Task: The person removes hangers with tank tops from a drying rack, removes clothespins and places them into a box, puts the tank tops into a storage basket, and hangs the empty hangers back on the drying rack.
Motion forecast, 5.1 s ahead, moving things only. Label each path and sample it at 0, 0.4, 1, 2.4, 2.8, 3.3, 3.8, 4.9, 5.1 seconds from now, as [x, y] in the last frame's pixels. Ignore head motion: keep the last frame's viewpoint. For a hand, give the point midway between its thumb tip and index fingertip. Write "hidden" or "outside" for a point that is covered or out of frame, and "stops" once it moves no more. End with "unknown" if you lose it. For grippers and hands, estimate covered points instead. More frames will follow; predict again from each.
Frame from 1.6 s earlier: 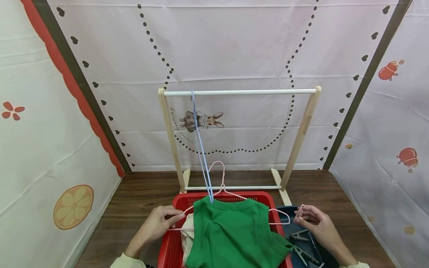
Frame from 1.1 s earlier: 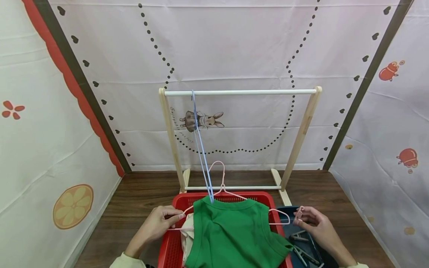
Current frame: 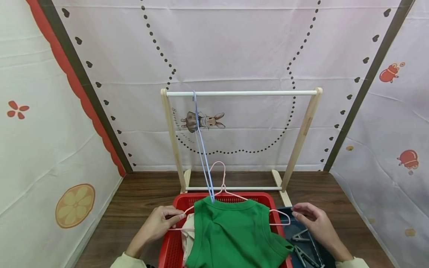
pink hanger: [224, 195] [224, 195] [224, 195] [229, 196] [230, 198] [228, 200] [231, 202] [249, 197] [251, 196]
left hand: [178, 215] [177, 215] [177, 216] [180, 216] [182, 217] [195, 207] [200, 207] [193, 211] [192, 212]
right hand: [283, 207] [277, 197] [255, 193] [231, 199] [230, 201] [228, 204] [231, 205] [249, 200] [251, 199]

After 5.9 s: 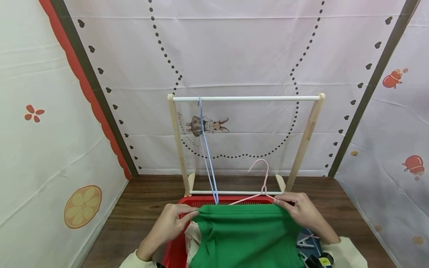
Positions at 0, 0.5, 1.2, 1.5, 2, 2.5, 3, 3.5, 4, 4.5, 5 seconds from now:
pink hanger: [263, 196] [265, 194] [266, 184] [265, 183] [261, 179] [257, 173] [253, 167] [251, 161] [252, 154] [251, 148] [250, 143]
green tank top: [246, 237] [246, 236] [246, 236] [245, 238] [244, 241] [243, 243] stops
left hand: [192, 211] [188, 209] [189, 210] [195, 214] [196, 220] [196, 224] [194, 225] [180, 214] [172, 212] stops
right hand: [264, 200] [267, 198] [270, 194] [266, 194] [259, 192] [255, 186] [248, 181] [245, 174] [245, 165] [242, 154] [241, 144]

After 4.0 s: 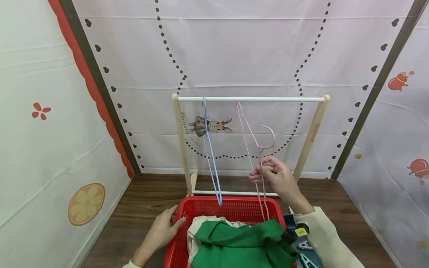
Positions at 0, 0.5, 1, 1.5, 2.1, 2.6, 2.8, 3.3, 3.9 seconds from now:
pink hanger: [255, 155] [254, 149] [254, 144] [254, 141] [255, 140] [255, 140] [255, 141] [253, 146] [256, 147]
right hand: [248, 165] [246, 154] [244, 145] [245, 137] unknown

